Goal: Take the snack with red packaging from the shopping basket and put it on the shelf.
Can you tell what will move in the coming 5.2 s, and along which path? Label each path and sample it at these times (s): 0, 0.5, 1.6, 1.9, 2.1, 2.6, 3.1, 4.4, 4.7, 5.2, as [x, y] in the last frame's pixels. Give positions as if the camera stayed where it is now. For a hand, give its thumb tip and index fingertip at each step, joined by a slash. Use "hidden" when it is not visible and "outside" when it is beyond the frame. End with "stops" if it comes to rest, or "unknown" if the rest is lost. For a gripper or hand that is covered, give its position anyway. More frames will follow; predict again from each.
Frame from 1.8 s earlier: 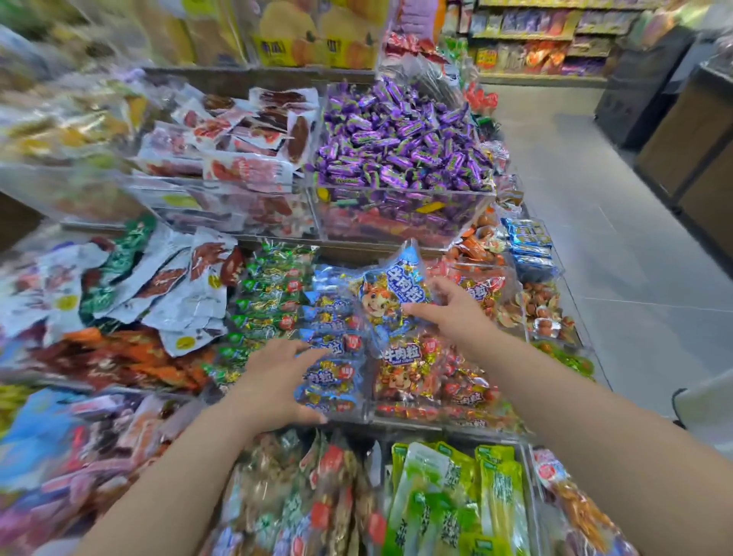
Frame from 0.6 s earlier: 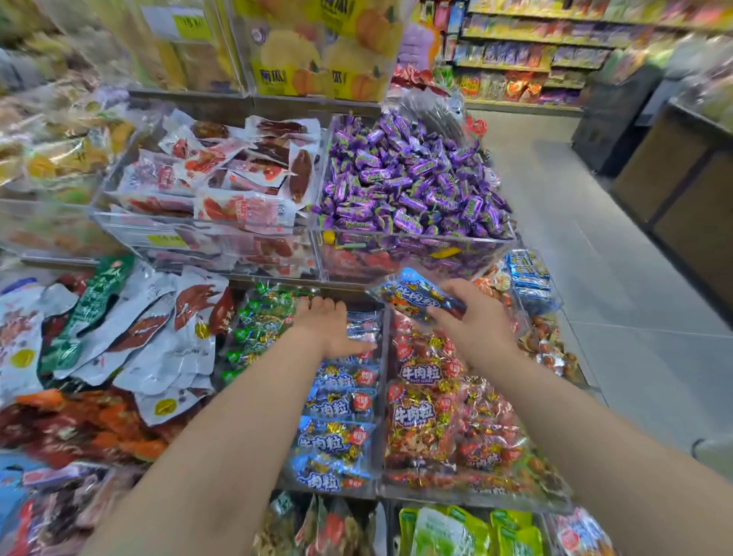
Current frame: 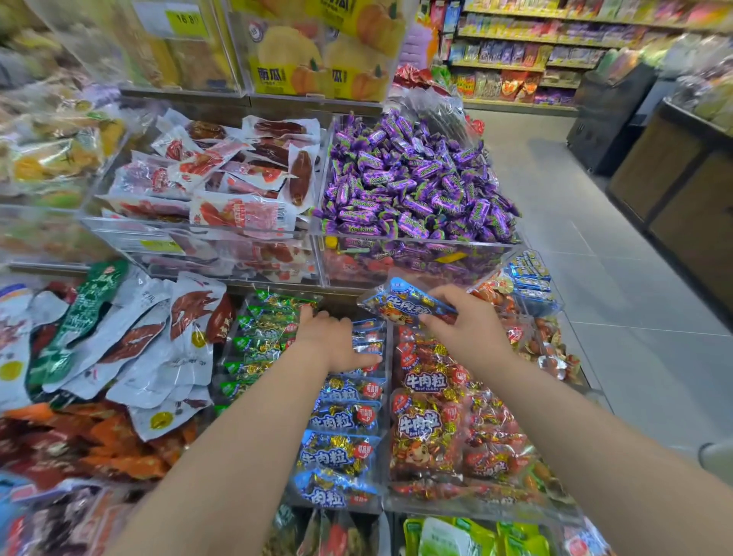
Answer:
blue snack packet: [407, 302] [400, 295] [345, 300] [333, 309] [331, 308] [359, 306] [370, 333] hidden hidden hidden
left hand: [379, 356]/[338, 331] [380, 353]/[343, 328] [379, 362]/[350, 324] [379, 362]/[352, 329] [378, 362]/[353, 324] [375, 358]/[349, 305] [514, 449]/[505, 450] outside outside outside
right hand: [421, 314]/[422, 304] [415, 306]/[414, 296] [365, 304]/[359, 295] [367, 310]/[357, 307] [360, 305]/[350, 298] [379, 311]/[367, 296] [536, 440]/[525, 438] outside outside outside

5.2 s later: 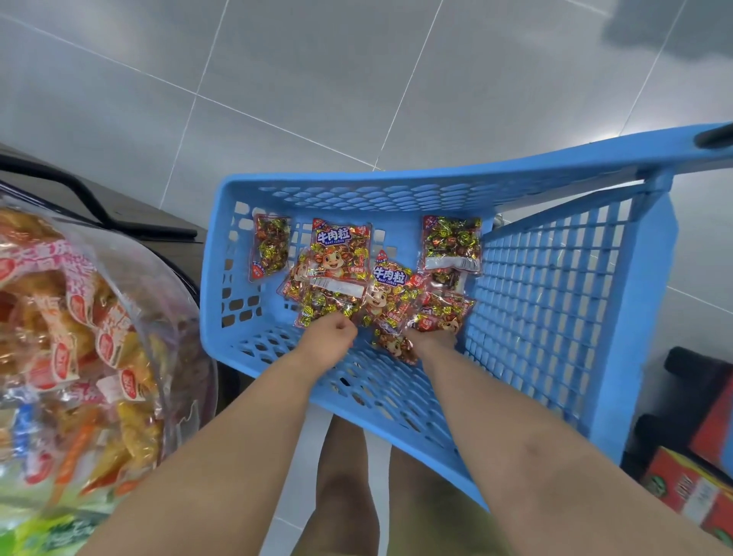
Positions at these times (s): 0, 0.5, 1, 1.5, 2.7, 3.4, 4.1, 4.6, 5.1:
red snack packet: [397, 340] [391, 329] [333, 290] hidden hidden hidden hidden hidden hidden
red snack packet: [392, 289] [392, 289] [405, 259] [354, 280] [326, 293] outside outside outside outside
red snack packet: [441, 312] [441, 312] [441, 312] [441, 312] [396, 316] outside hidden hidden hidden
left hand: [349, 326]/[354, 335] [389, 305]/[385, 316] [335, 282]/[327, 277] [319, 254]/[345, 276] [328, 282]/[308, 284] outside unknown
right hand: [397, 323]/[449, 335] [390, 305]/[389, 317] [412, 259]/[431, 255] [364, 300]/[372, 300] [405, 308]/[431, 314] [78, 359]/[65, 365] outside outside outside

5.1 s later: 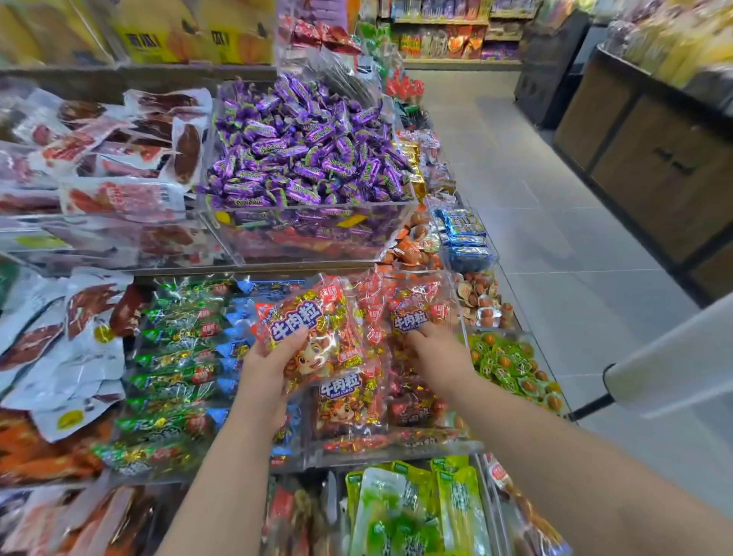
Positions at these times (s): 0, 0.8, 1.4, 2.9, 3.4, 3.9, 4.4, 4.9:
red snack packet: hidden hidden [345, 351] [369, 373] [345, 389] stops
red snack packet: [312, 332] [365, 343] [424, 339] [416, 340] [426, 367] [408, 350] [398, 342] [417, 350]
red snack packet: [415, 312] [445, 315] [445, 315] [445, 315] [445, 315] hidden hidden hidden
left hand: [306, 333]/[300, 327] [378, 339]/[342, 333] [332, 311]/[317, 337] [353, 334]/[335, 347] [416, 436]/[400, 397] [396, 461]/[403, 425] [413, 461]/[403, 431] [406, 455]/[397, 427]
right hand: [421, 351]/[412, 338] [370, 348]/[390, 316] [436, 343]/[443, 319] [404, 313]/[401, 287] [442, 374]/[436, 344] [412, 356]/[401, 301] [410, 353]/[396, 295] [454, 384]/[445, 367]

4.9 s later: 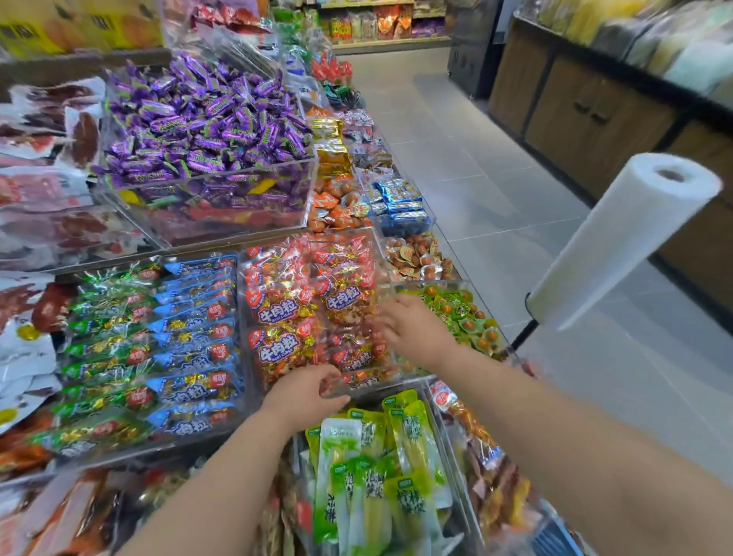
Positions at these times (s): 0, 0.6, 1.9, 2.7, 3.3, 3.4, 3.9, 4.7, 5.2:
red snack packet: hidden hidden outside [576, 513] [581, 516] hidden hidden hidden hidden
red snack packet: hidden hidden [623, 532] [597, 530] [623, 555] [615, 548] [597, 540] [624, 523] [538, 419]
red snack packet: hidden outside outside outside outside outside outside outside [649, 466]
left hand: [350, 393]/[342, 373] [576, 479]/[571, 476] outside [580, 518]/[577, 510] [601, 500]/[570, 500] [635, 509]/[587, 515] [604, 544]/[593, 527] [638, 524]/[618, 511] [571, 420]/[532, 407]
right hand: [382, 322]/[375, 310] [638, 538]/[628, 533] outside [610, 532]/[621, 548] outside [621, 550]/[619, 547] outside outside [584, 460]/[587, 450]

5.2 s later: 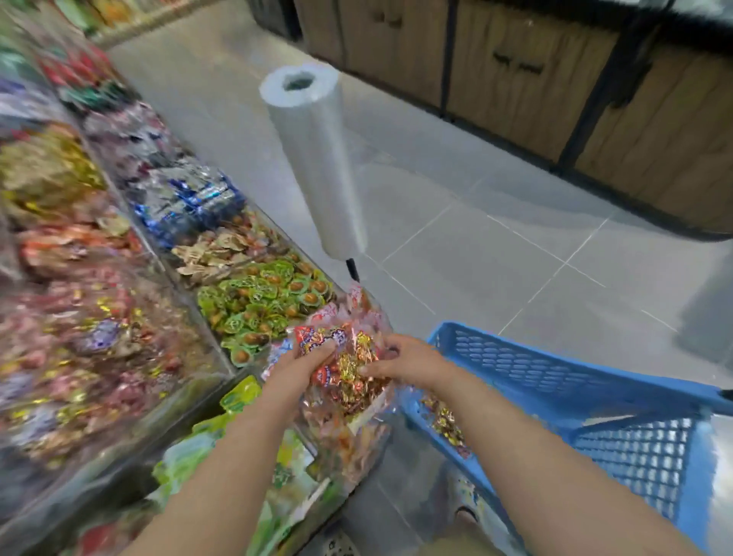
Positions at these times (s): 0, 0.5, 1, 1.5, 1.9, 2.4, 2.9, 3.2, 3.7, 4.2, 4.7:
red snack packet: [325, 353] [39, 409] [3, 419] outside outside outside outside outside [103, 344] [99, 334] [101, 345]
red snack packet: [365, 361] [12, 409] outside [20, 344] [35, 356] [37, 352] [40, 350] hidden hidden hidden hidden
left hand: [338, 343]/[324, 343] outside outside outside outside outside outside outside outside outside outside
right hand: [356, 372]/[368, 359] [88, 386]/[104, 373] outside/[94, 336] [104, 319]/[104, 299] [112, 351]/[85, 317] [136, 340]/[69, 326] [127, 358]/[63, 315] outside [98, 346]/[90, 314] [106, 336]/[98, 313] [118, 372]/[63, 311]

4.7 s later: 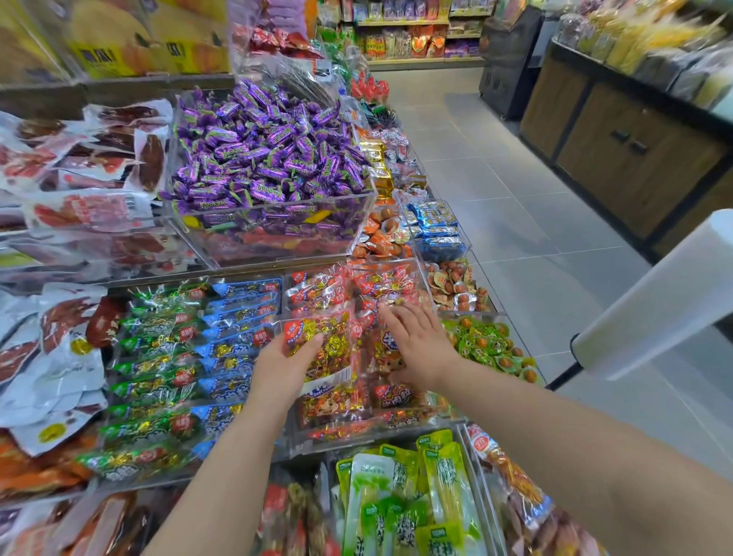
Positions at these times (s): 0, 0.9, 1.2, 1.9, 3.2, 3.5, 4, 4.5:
red snack packet: [321, 350] [318, 357] [321, 356] [335, 382] [315, 393] [323, 394] [329, 394] [329, 394]
red snack packet: [385, 342] [377, 340] [373, 335] hidden [392, 329] stops
left hand: [320, 329]/[316, 325] [314, 341]/[310, 341] [314, 340]/[311, 340] [339, 337]/[347, 360] [319, 485]/[301, 475] [328, 445]/[316, 441] [328, 444]/[324, 438] [328, 443]/[322, 442]
right hand: [386, 372]/[381, 300] [373, 381]/[363, 325] [371, 371]/[359, 306] [349, 375]/[344, 341] [322, 412]/[308, 360] [325, 392]/[323, 362] [324, 386]/[323, 339] [320, 385]/[320, 293]

